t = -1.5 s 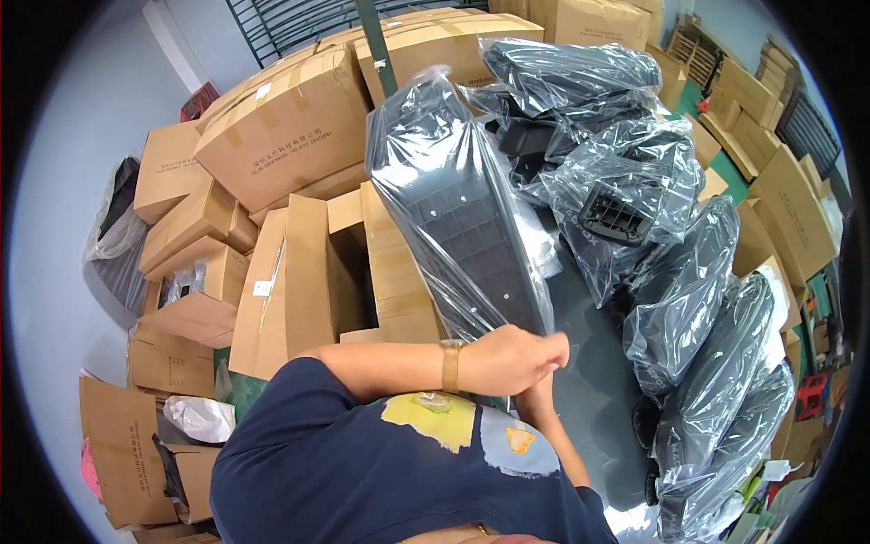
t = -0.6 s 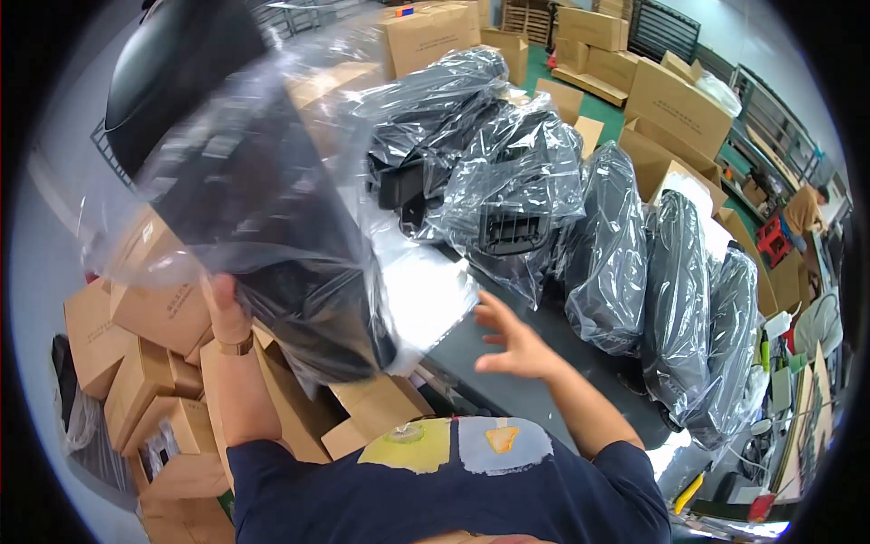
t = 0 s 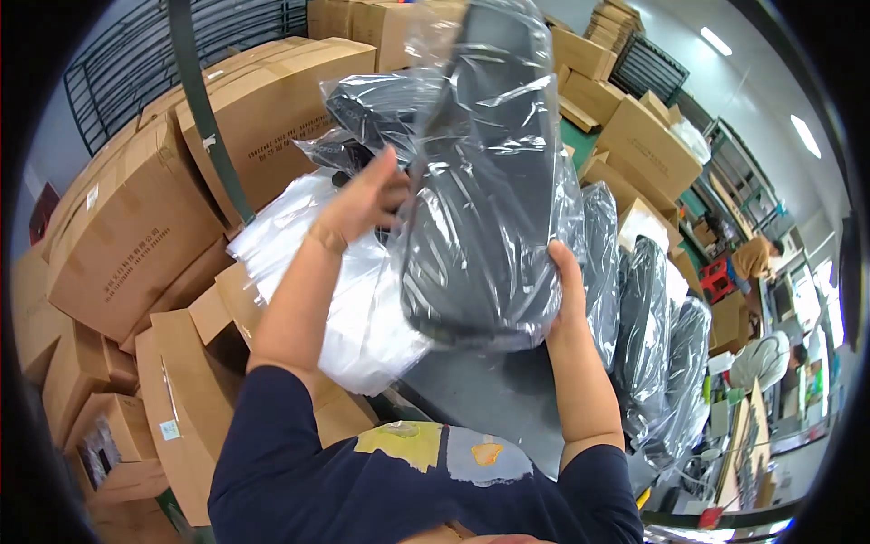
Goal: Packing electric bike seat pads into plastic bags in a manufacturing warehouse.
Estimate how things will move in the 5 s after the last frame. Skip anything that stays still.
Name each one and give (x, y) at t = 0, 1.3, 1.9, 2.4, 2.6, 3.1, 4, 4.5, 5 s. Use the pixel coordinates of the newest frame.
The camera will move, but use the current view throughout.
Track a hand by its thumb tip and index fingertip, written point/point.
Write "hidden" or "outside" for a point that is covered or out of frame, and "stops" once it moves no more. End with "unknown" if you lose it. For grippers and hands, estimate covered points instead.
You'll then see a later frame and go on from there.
black seat pad in clear plastic bag: (487, 184) (431, 207) stops
black bike seat pad: hidden hidden (283, 374) (283, 374) (283, 374) (319, 372) (263, 441) (273, 444) (382, 485)
open cardboard box: (245, 374) (245, 374) (264, 402) (256, 393) (261, 394) (289, 383) (235, 400) (244, 415) (244, 415)
left hand: (389, 155)/(404, 158) (341, 411)/(345, 412) (311, 435)/(314, 436) (346, 402)/(353, 392) (327, 398)/(329, 396) (344, 400)/(335, 419) (284, 482)/(293, 478) (353, 531)/(314, 501) (238, 461)/(252, 452)
right hand: (546, 245)/(529, 234) (470, 323)/(463, 302) (373, 427)/(368, 419) (371, 432)/(367, 408) (382, 430)/(380, 422) (390, 431)/(401, 426) (311, 439)/(320, 441) (349, 460)/(338, 461) (456, 498)/(457, 466)

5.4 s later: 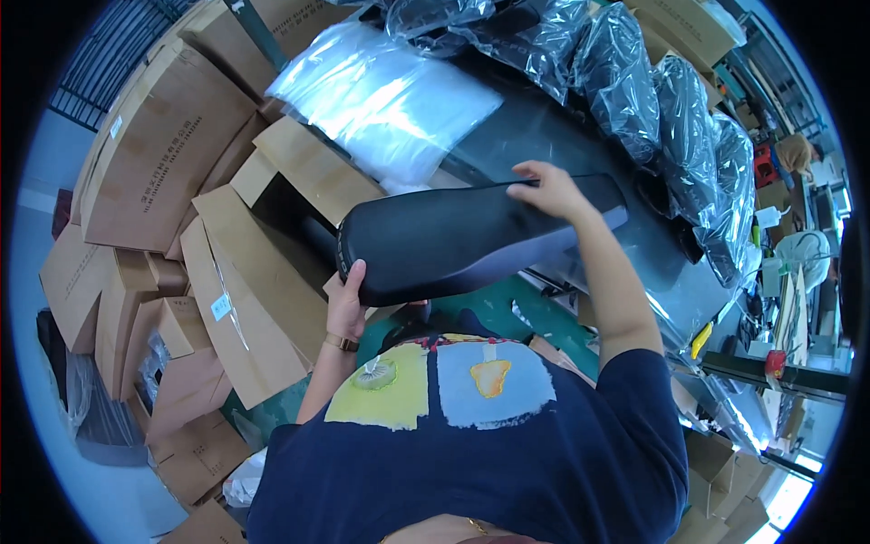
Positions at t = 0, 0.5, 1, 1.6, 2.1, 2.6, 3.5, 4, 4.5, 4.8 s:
black bike seat pad: (476, 238) (470, 237) (465, 236) (461, 237) (468, 240) (462, 238) stops
left hand: (356, 263)/(360, 255) (373, 269)/(365, 259) (374, 270)/(366, 262) (375, 267)/(370, 259) (377, 269)/(372, 261) (381, 274)/(376, 265) (378, 267)/(372, 260) (376, 263)/(371, 258) (374, 263)/(371, 256) (377, 269)/(375, 264)
right hand: (513, 195)/(519, 171) (463, 270)/(469, 197) (455, 235)/(464, 190) (452, 245)/(461, 190) (446, 213)/(462, 190) (462, 260)/(465, 193) (449, 220)/(471, 188) (459, 259)/(460, 192) (444, 210)/(459, 190) (461, 272)/(450, 194)

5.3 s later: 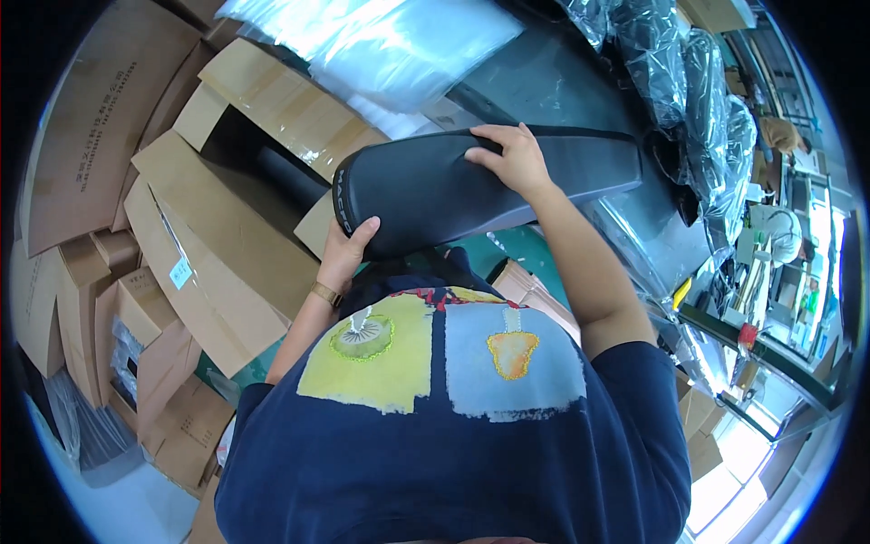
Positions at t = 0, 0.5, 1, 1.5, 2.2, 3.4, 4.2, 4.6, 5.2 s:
black bike seat pad: (483, 184) (483, 186) (483, 190) (489, 190) (505, 193) (512, 194) (541, 241) (548, 255) (552, 254)
left hand: (375, 219)/(369, 207) (381, 231)/(377, 214) (380, 239)/(374, 221) (380, 239)/(374, 230) (368, 230)/(371, 224) (343, 226)/(382, 243) (424, 278)/(422, 271) (531, 279)/(582, 220) (536, 269)/(569, 205)
right hand: (471, 164)/(472, 132) (478, 223)/(478, 142) (468, 191)/(469, 139) (489, 166)/(489, 146) (439, 260)/(445, 211) (564, 216)/(534, 204) (545, 322)/(504, 299) (540, 330)/(501, 309) (543, 328)/(507, 308)

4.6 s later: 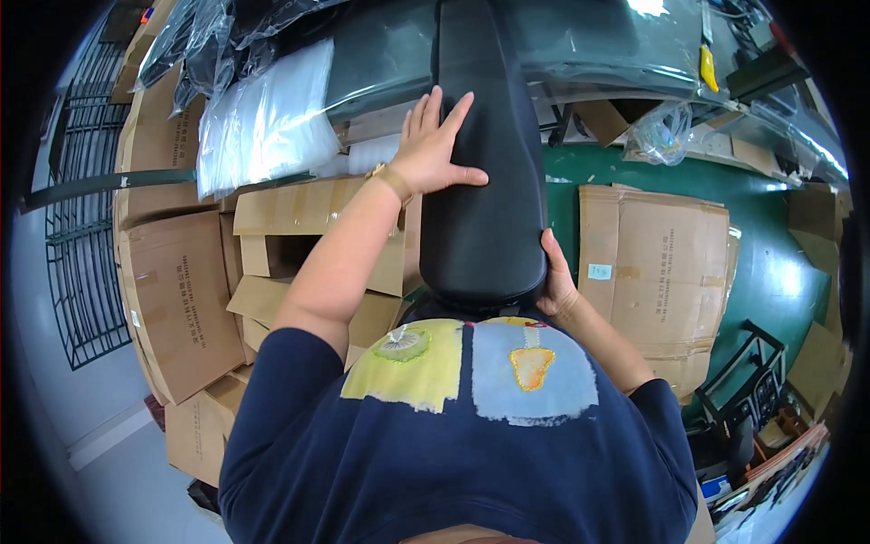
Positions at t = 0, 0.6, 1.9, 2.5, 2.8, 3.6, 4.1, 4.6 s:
black bike seat pad: (483, 152) (481, 150) (475, 145) (478, 146) (485, 147) (372, 136) (305, 133) (375, 142)
left hand: (484, 184)/(470, 97) (480, 172)/(459, 98) (499, 237)/(507, 189) (505, 202)/(502, 152) (480, 220)/(477, 178) (360, 185)/(348, 145) (307, 180)/(320, 160) (324, 199)/(344, 190)
right hand: (552, 226)/(508, 233) (545, 221)/(504, 228) (538, 220)/(498, 221) (544, 214)/(504, 218) (542, 213)/(503, 218) (338, 131)/(299, 202) (236, 167)/(230, 149) (389, 113)/(402, 100)

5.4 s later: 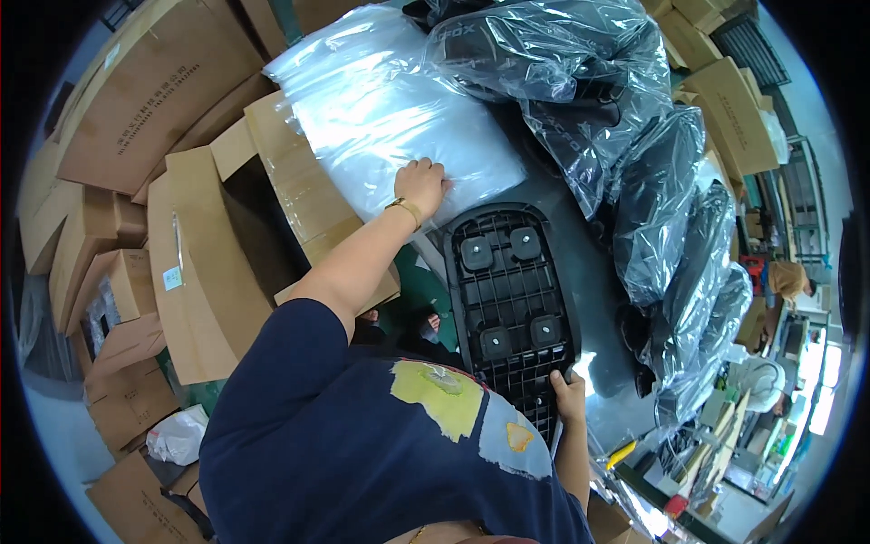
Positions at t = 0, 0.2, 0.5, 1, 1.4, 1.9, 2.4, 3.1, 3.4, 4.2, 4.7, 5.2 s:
black bike seat pad: (517, 326) (518, 318) (509, 305) (514, 283) (527, 268) (533, 262) (533, 262) (533, 262) (523, 258) (484, 255) (499, 274) (488, 292)
clear plastic bag: (394, 116) (395, 120) (395, 126) (374, 134) (379, 145) (394, 175) (389, 195) (404, 143) (398, 139) (396, 119) (391, 104) (398, 109)
left hand: (450, 182)/(437, 177) (434, 156)/(426, 162) (414, 136)/(416, 152) (348, 154)/(363, 164) (393, 184)/(400, 187) (327, 211)/(337, 223) (349, 287)/(340, 298) (432, 205)/(433, 207) (461, 204)/(433, 194) (390, 158)/(388, 148) (418, 180)/(426, 167) (431, 207)/(438, 193)
right hand: (552, 372)/(550, 376) (561, 360)/(560, 365) (562, 340)/(561, 347) (570, 311)/(570, 319) (575, 264)/(593, 239) (470, 232)/(484, 224) (464, 187)/(467, 196) (488, 157)/(490, 154) (500, 132)/(507, 148) (594, 353)/(591, 359) (556, 372)/(548, 364) (519, 411)/(519, 383)

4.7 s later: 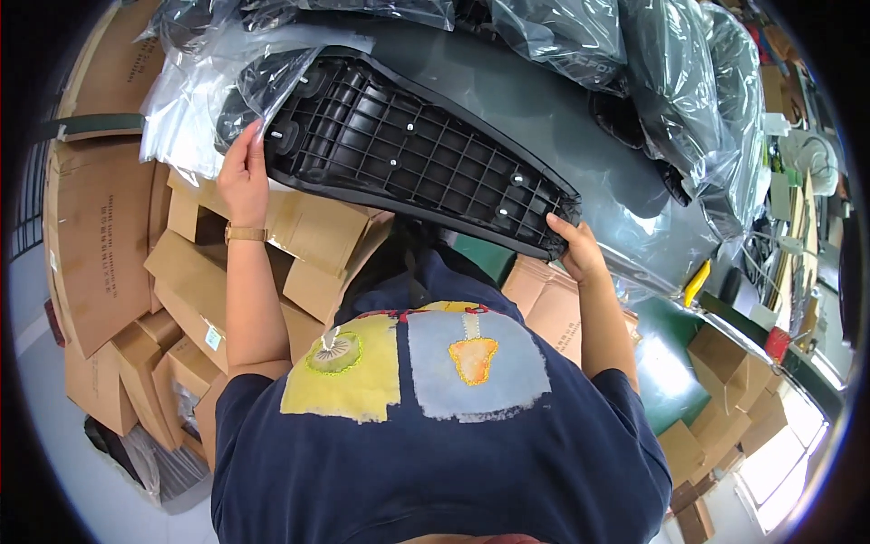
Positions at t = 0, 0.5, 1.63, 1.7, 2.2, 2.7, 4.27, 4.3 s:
black bike seat pad: (401, 150) (381, 179) (274, 329) (276, 334) (289, 353) (256, 334) outside outside
clear plastic bag: (231, 92) (240, 87) (242, 249) (251, 253) (259, 289) (275, 283) outside outside
left hand: (257, 138)/(256, 123) (261, 155)/(262, 138) (348, 336)/(346, 304) (349, 330)/(345, 301) (327, 299)/(332, 287) (366, 401)/(381, 394) (369, 316)/(367, 307) (365, 311)/(364, 304)
right hand: (551, 214)/(543, 208) (521, 282)/(510, 248) (393, 363)/(387, 321) (392, 364)/(385, 322) (401, 355)/(394, 313) (388, 339)/(377, 321) (443, 38)/(443, 36) (419, 56)/(424, 53)

